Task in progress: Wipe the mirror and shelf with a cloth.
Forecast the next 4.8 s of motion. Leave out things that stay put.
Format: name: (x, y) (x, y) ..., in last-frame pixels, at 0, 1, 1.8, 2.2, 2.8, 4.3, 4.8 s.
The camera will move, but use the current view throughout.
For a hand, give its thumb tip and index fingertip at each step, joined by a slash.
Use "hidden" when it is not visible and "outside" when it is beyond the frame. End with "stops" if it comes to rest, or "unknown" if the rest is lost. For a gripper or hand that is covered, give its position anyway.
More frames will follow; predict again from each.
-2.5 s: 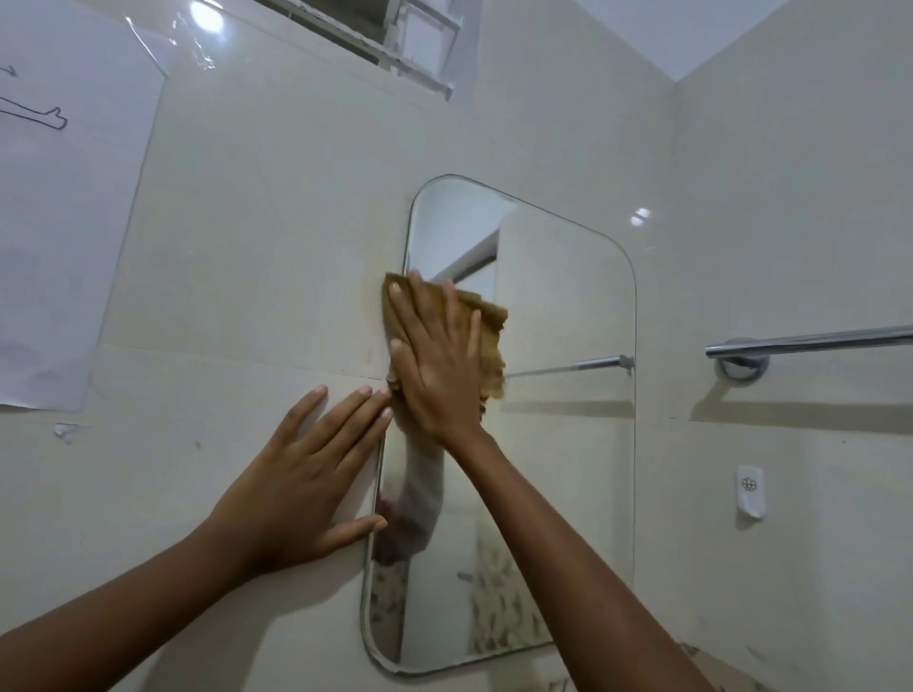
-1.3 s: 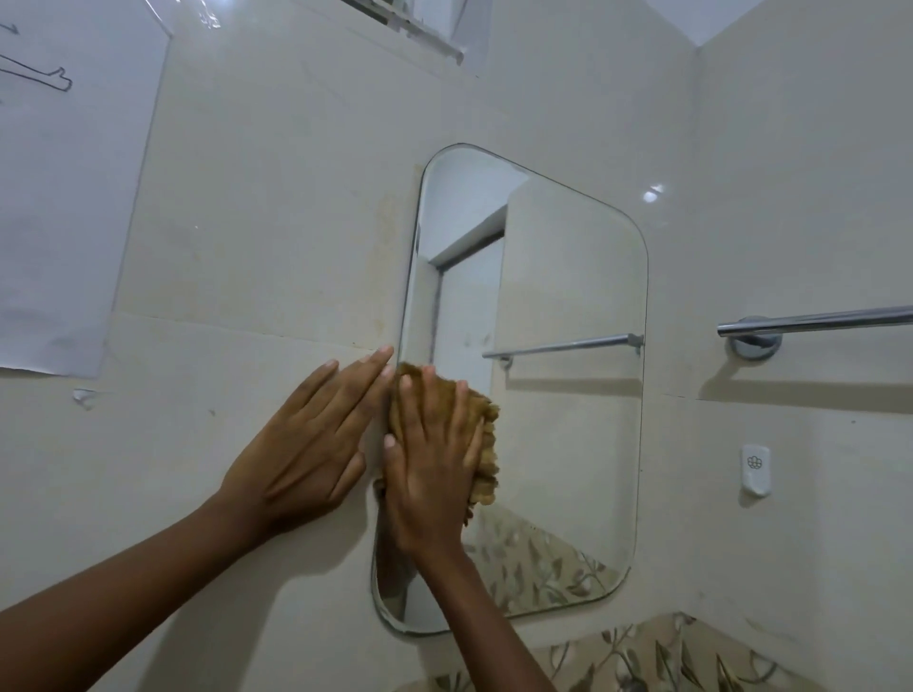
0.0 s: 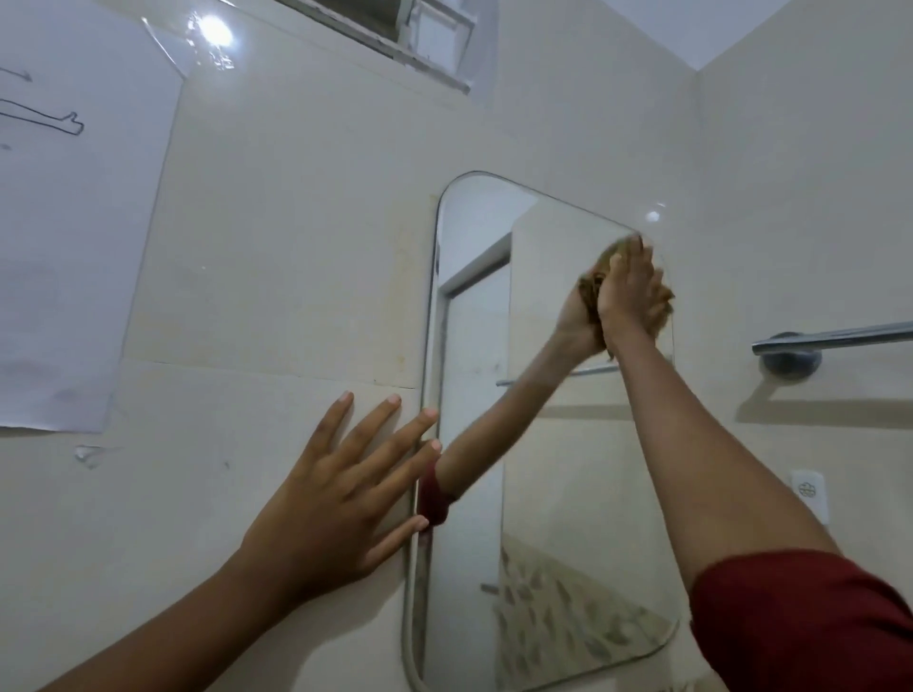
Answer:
mustard-brown cloth: (635, 290) (650, 539) (637, 631) outside outside outside outside
left hand: (418, 516)/(423, 443) (417, 512)/(415, 439) (410, 493)/(418, 436) (408, 500)/(419, 436) outside unknown
right hand: (623, 256)/(650, 240) (617, 514)/(647, 486) (609, 650)/(625, 580) (763, 664)/(738, 647) outside outside outside

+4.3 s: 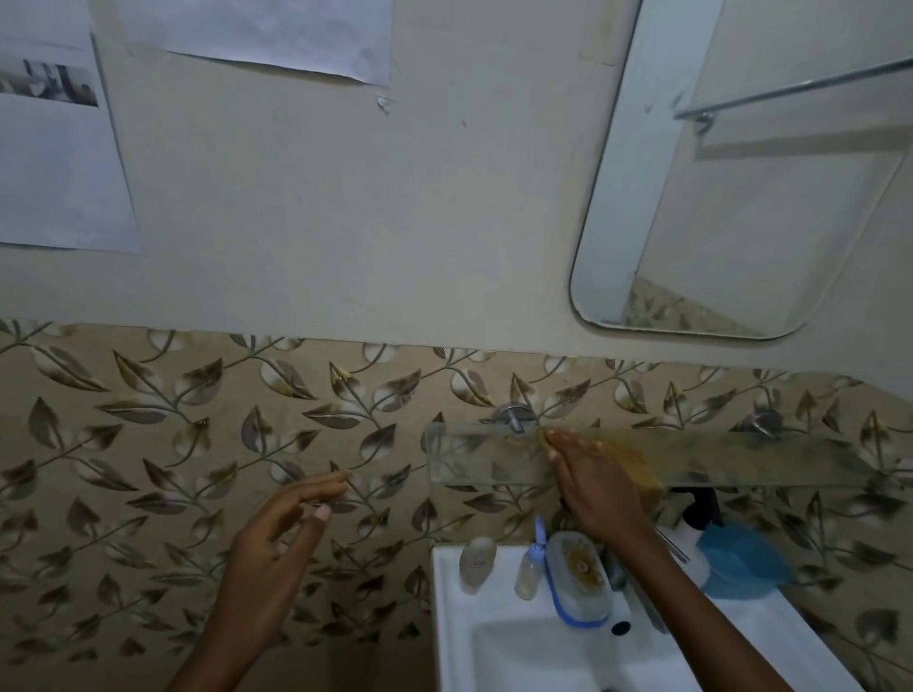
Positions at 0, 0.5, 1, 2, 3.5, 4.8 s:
mustard-brown cloth: (616, 471) (584, 480) (488, 458) (614, 456) (800, 471) (726, 450)
left hand: (330, 506)/(352, 495) (341, 519)/(363, 512) (326, 521)/(351, 511) (520, 427)/(532, 409) (525, 436)/(522, 412) (529, 436)/(522, 414)
right hand: (554, 450)/(544, 428) (515, 446)/(511, 428) (417, 463)/(408, 435) (547, 436)/(541, 415) (750, 448)/(740, 435) (722, 463)/(713, 438)

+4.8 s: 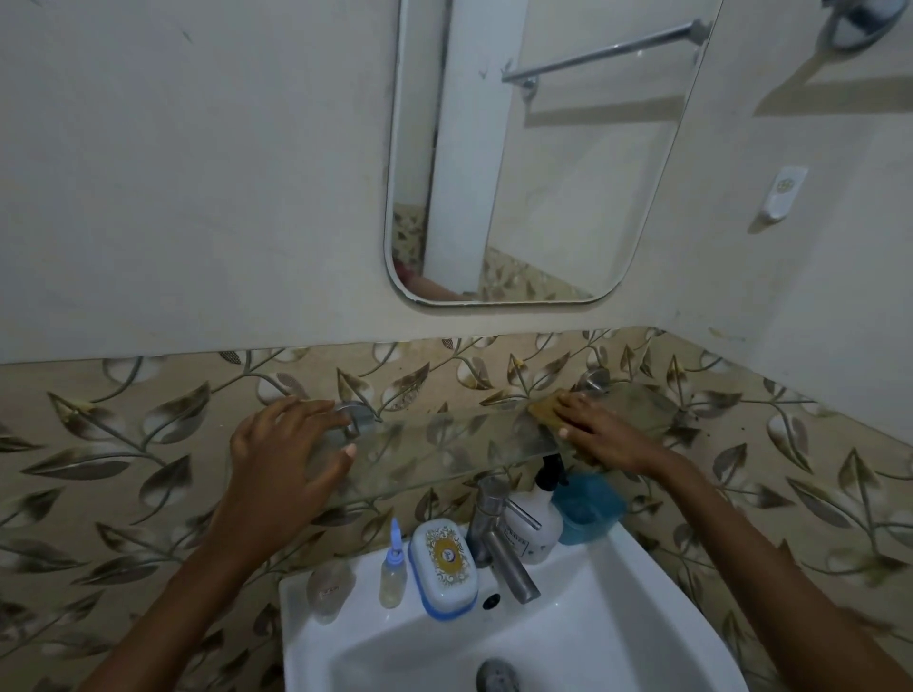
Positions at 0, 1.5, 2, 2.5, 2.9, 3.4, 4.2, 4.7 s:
mustard-brown cloth: (564, 414) (650, 395) (658, 401) (624, 404) (566, 404) (497, 410) (342, 438) (206, 477)
left hand: (351, 447)/(350, 417) (353, 451)/(352, 428) (354, 452)/(354, 428) (353, 451)/(355, 428) (353, 453)/(354, 427) (352, 453)/(349, 425) (153, 482)/(179, 447) (78, 506)/(108, 470)
right hand: (561, 428)/(553, 403) (636, 386)/(643, 393) (643, 399)/(652, 413) (612, 394)/(624, 409) (551, 390)/(552, 392) (484, 402)/(487, 406) (330, 440)/(340, 435) (184, 470)/(202, 477)

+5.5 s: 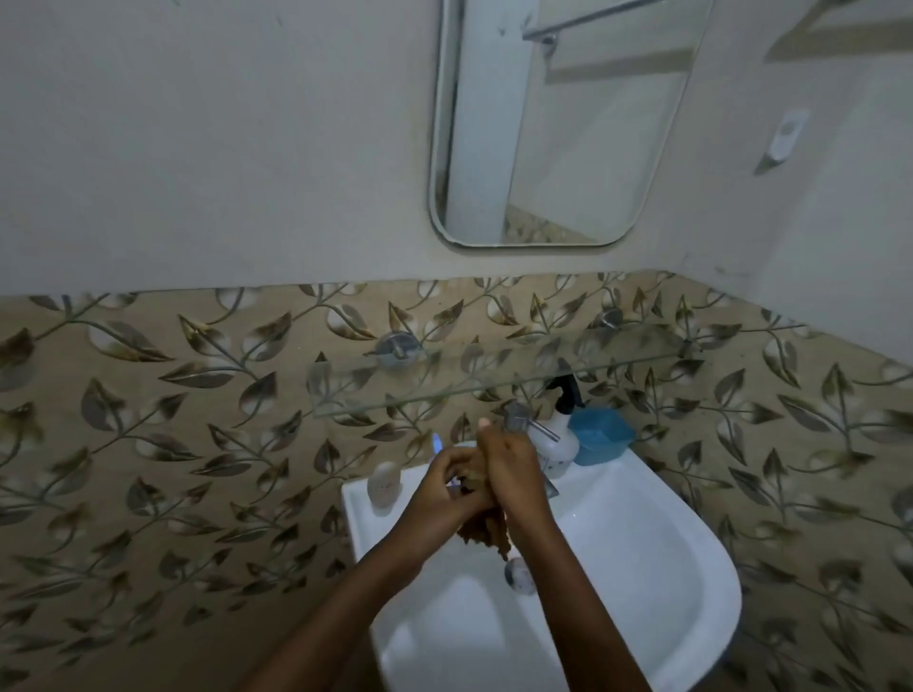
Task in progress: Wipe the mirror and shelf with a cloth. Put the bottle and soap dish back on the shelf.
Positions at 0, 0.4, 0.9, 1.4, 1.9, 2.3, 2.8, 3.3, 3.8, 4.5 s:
mustard-brown cloth: (485, 511) (566, 470) (631, 470) (614, 441) stops
beige bottle with red label: (384, 487) (384, 487) (384, 487) (384, 487) (384, 487) (384, 487) (383, 483) (393, 481) (406, 394) (341, 336)
small clear bottle with blue pump: (439, 454) (439, 454) (439, 454) (439, 454) (439, 454) (439, 454) (438, 468) (448, 466) (472, 361) (424, 318)
left hand: (506, 489)/(486, 451) (557, 451)/(552, 427) (613, 440)/(614, 432) (601, 403)/(604, 406) (618, 423)/(620, 402) (471, 454)/(486, 437) (387, 506)/(372, 465) (397, 488)/(392, 474) (416, 414)/(407, 375) (350, 344)/(345, 328)
right hand: (480, 419)/(467, 456) (604, 446)/(599, 440) (644, 456)/(636, 438) (630, 424)/(617, 414) (633, 432)/(624, 420) (537, 443)/(526, 438) (415, 485)/(436, 467) (435, 477)/(448, 464) (449, 374)/(462, 383) (414, 325)/(436, 327)

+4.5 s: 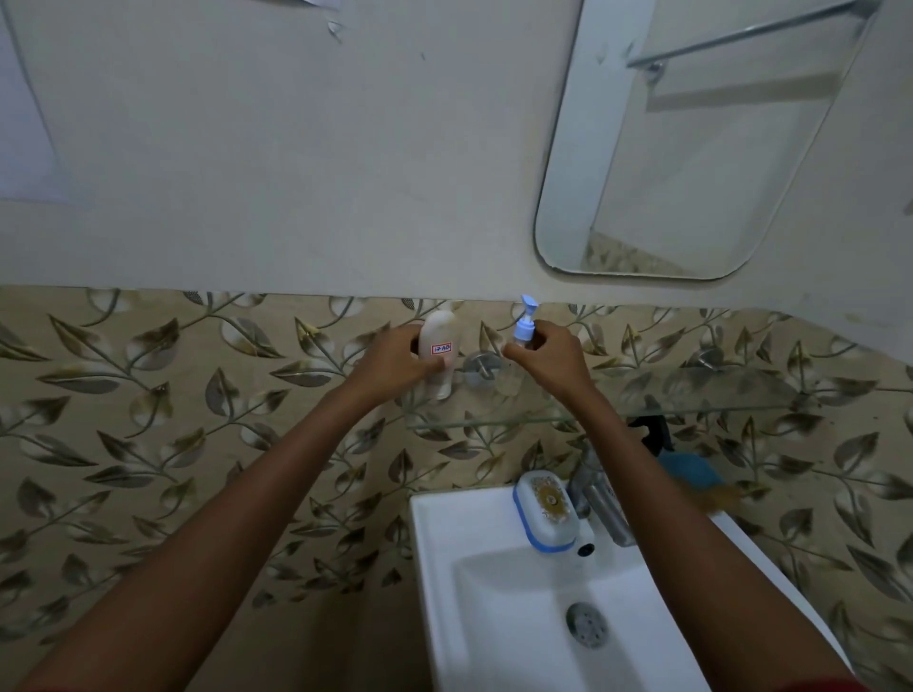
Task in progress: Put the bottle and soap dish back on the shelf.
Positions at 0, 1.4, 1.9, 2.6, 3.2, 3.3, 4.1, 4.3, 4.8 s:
white and blue soap dish: (546, 511) (543, 505) (549, 503) (583, 374) stops
white spray bottle with black trigger: (645, 454) (645, 454) (645, 454) (645, 454) (645, 454) (645, 454) (663, 485) (720, 512) (817, 347)
left hand: (447, 361)/(442, 344) (488, 505)/(496, 496) (493, 493)/(503, 477) (504, 476)/(504, 467) (548, 472)/(553, 483) (555, 472)/(564, 481) (580, 443)/(585, 470) (600, 446)/(599, 475) (629, 371)/(640, 385)
right hand: (508, 347)/(533, 352) (527, 531)/(567, 499) (539, 526)/(578, 494) (572, 389)/(613, 364) (689, 473)/(685, 470) (659, 463)/(674, 459) (681, 460)/(683, 470) (746, 468)/(752, 472) (881, 282)/(878, 290)

